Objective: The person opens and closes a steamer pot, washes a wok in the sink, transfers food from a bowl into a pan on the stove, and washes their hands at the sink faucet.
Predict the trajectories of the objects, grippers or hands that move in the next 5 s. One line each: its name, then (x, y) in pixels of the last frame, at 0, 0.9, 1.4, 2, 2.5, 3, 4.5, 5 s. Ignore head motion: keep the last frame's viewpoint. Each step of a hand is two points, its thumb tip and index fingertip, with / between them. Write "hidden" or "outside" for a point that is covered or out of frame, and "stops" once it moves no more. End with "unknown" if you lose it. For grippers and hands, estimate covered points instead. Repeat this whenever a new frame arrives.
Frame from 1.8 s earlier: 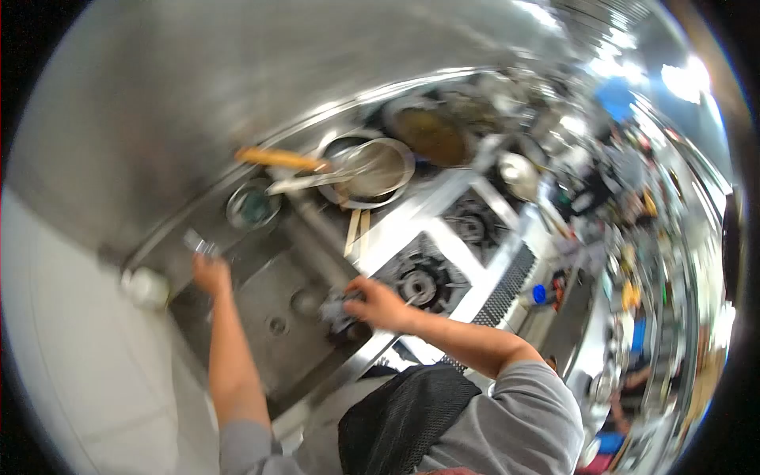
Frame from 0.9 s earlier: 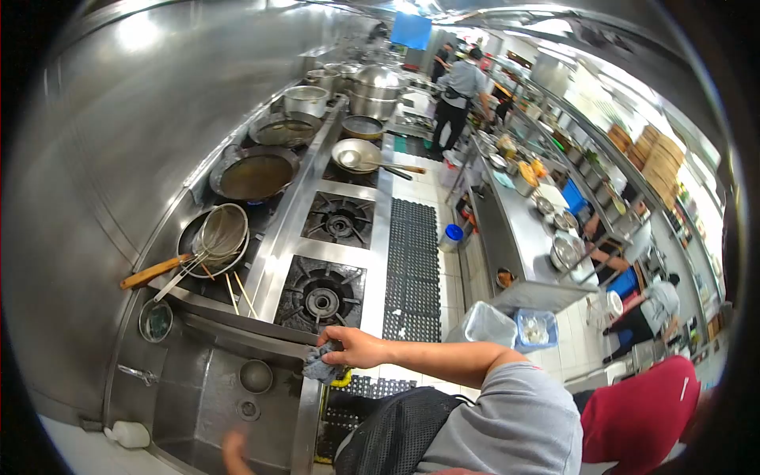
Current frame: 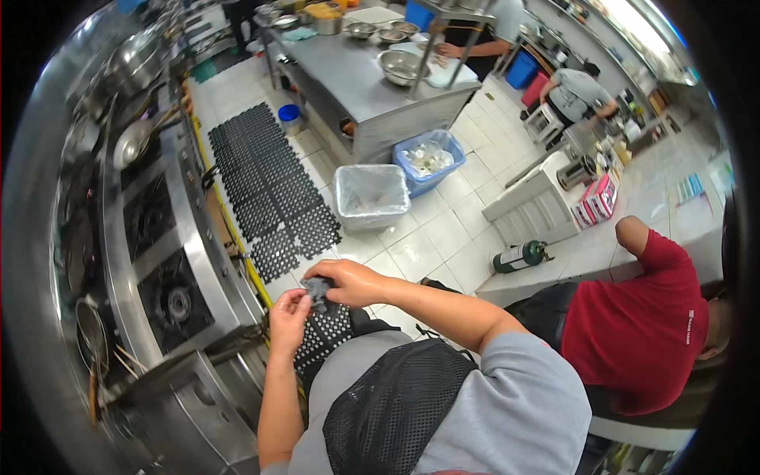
grey cloth: (316, 293) (307, 177) (260, 101) (243, 98) (213, 55) (190, 86) (162, 119) (162, 119)
left hand: (306, 298)/(305, 292) (302, 166)/(296, 165) (221, 61)/(228, 64) (211, 84)/(217, 84) (179, 54)/(183, 53) (190, 72)/(190, 72) (263, 95)/(266, 96) (280, 85)/(285, 88)
right hand: (332, 293)/(312, 276) (329, 152)/(329, 151) (290, 97)/(290, 97) (255, 64)/(252, 73) (234, 24)/(231, 29) (188, 71)/(185, 76) (178, 117)/(180, 123) (177, 119)/(179, 124)

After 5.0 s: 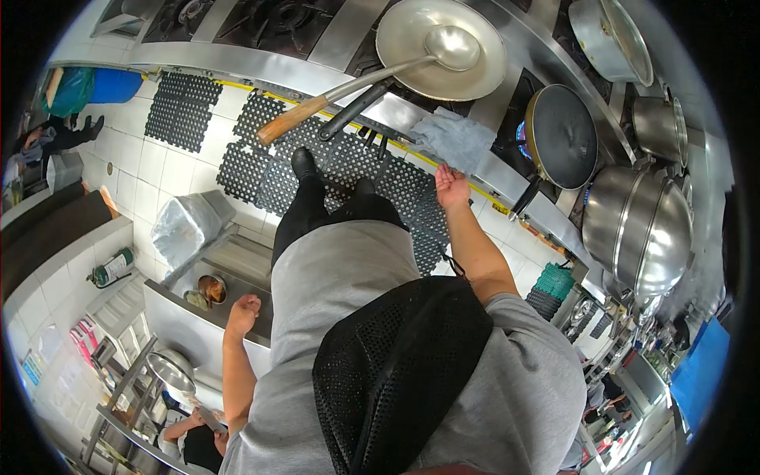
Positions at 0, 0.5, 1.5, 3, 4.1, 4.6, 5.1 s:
left hand: (258, 300)/(258, 299) (240, 281)/(240, 281) (236, 266)/(234, 264) (369, 127)/(367, 131) (408, 75)/(401, 70) (680, 325)/(685, 311) (688, 275)/(695, 263)
right hand: (460, 171)/(451, 165) (459, 172)/(450, 166) (461, 174)/(449, 166) (392, 129)/(391, 130) (454, 251)/(457, 249) (517, 318)/(516, 314) (520, 345)/(514, 341)

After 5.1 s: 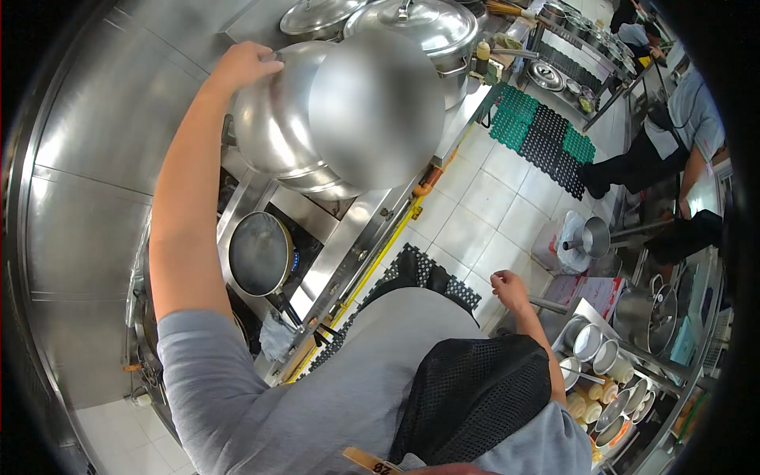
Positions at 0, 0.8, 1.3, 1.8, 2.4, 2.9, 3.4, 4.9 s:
domed steel steamer lid: (285, 109) (273, 83) (322, 34) (312, 99) stops
left hand: (277, 64)/(268, 51) (228, 37)/(226, 45) outside (282, 50)/(272, 52) (284, 61)/(274, 52) (382, 234)/(375, 247) (371, 246)/(370, 260) (366, 245)/(370, 253)
right hand: (492, 277)/(493, 277) (485, 249)/(485, 252) (496, 249)/(494, 252) (477, 161)/(472, 166) (421, 56)/(414, 69) (486, 218)/(484, 228) (512, 299)/(501, 300) (426, 422)/(421, 418)

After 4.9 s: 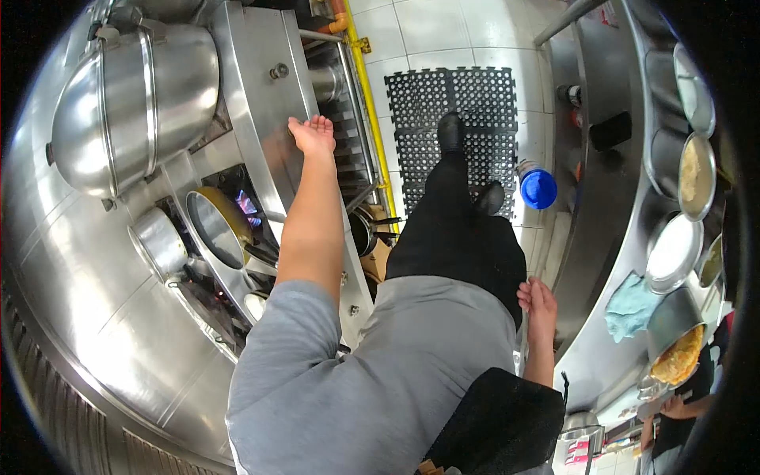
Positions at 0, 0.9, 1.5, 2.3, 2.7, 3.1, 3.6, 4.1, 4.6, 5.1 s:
domed steel steamer lid: (81, 125) (81, 125) (81, 125) (94, 114) (110, 111) (101, 122) (86, 147) (98, 118) (81, 124) hidden
perforated steel steamer tier: (127, 109) (127, 109) (127, 109) (127, 109) (127, 109) (146, 92) (123, 102) (163, 79) (130, 98) (130, 98)
right hand: (536, 281)/(529, 276) (520, 307)/(513, 304) (517, 308)/(511, 304) (506, 162)/(502, 173) unknown

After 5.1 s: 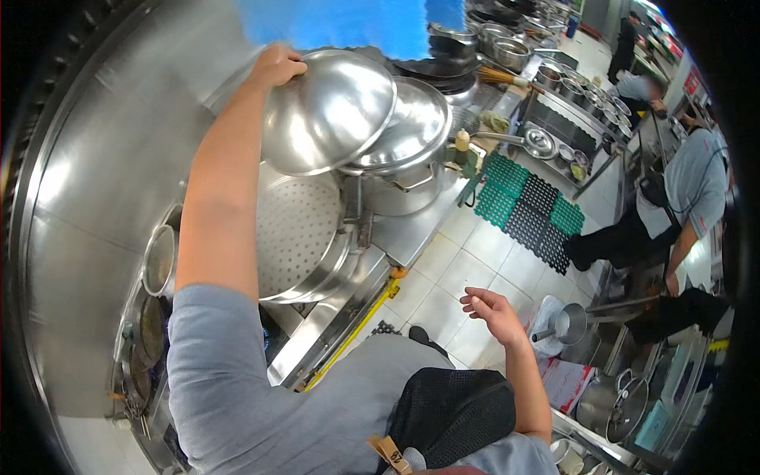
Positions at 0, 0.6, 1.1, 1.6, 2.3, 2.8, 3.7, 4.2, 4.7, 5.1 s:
grey cloth: (247, 405) (247, 405) (247, 405) (247, 405) (247, 405) (249, 399) (257, 386) (265, 377) (264, 378) (243, 381)
domed steel steamer lid: (327, 110) (348, 120) (331, 119) stops
black wok with yellow outside: (235, 336) (235, 336) (235, 336) (235, 336) (235, 336) (235, 336) (234, 336) (237, 332) (235, 336) (210, 334)
left hand: (301, 68)/(297, 61) (331, 74)/(322, 68) (197, 355)/(201, 361) (289, 406)/(297, 403) (277, 397)/(282, 397) (246, 409)/(239, 404) (234, 397)/(247, 391) (256, 386)/(264, 379) (259, 387)/(261, 381) (237, 390)/(239, 384)
right hand: (475, 297)/(466, 290) (465, 289)/(458, 285) (395, 239)/(386, 234) (260, 372)/(261, 372) (258, 404)/(262, 398) (255, 394)/(261, 399) (250, 396)/(256, 392) (259, 387)/(262, 385) (262, 390)/(262, 385) (239, 396)/(239, 390)

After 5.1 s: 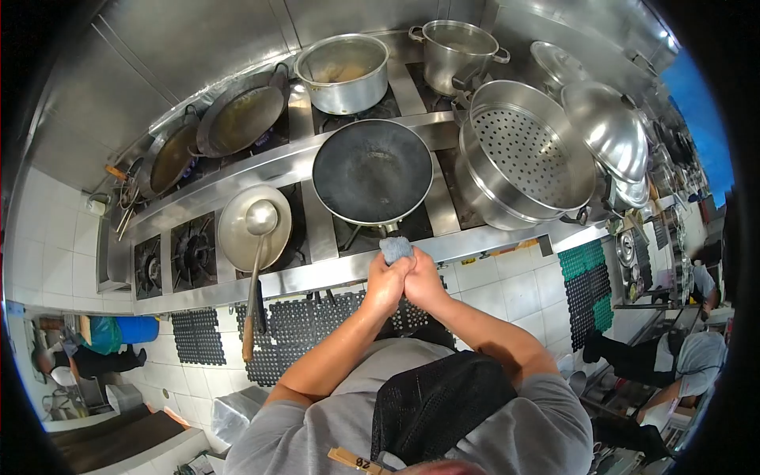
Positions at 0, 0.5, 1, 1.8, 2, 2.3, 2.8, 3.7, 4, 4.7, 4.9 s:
grey cloth: (395, 249) (466, 196) (554, 200) (549, 208) (548, 206) (547, 205) (555, 196) (529, 212) (481, 226) (400, 266) (392, 267)
black wok with yellow outside: (372, 171) (433, 107) (537, 125) (541, 153) (539, 152) (536, 152) (531, 129) (510, 102) (437, 112) (366, 194) (362, 194)
left hand: (409, 258)/(408, 252) (496, 215)/(492, 211) (577, 219)/(572, 216) (570, 223)/(565, 221) (569, 221)/(563, 221) (571, 219)/(561, 220) (581, 212)/(553, 213) (363, 330)/(359, 345) (348, 319)/(354, 330) (370, 285)/(384, 287) (372, 281)/(389, 279)
right hand: (394, 264)/(394, 258) (477, 221)/(466, 214) (559, 225)/(550, 216) (555, 229)/(546, 219) (555, 226)/(546, 217) (552, 225)/(543, 222) (562, 209)/(551, 204) (536, 218)/(523, 195) (479, 236)/(465, 212) (393, 268)/(388, 255) (394, 263)/(393, 255)

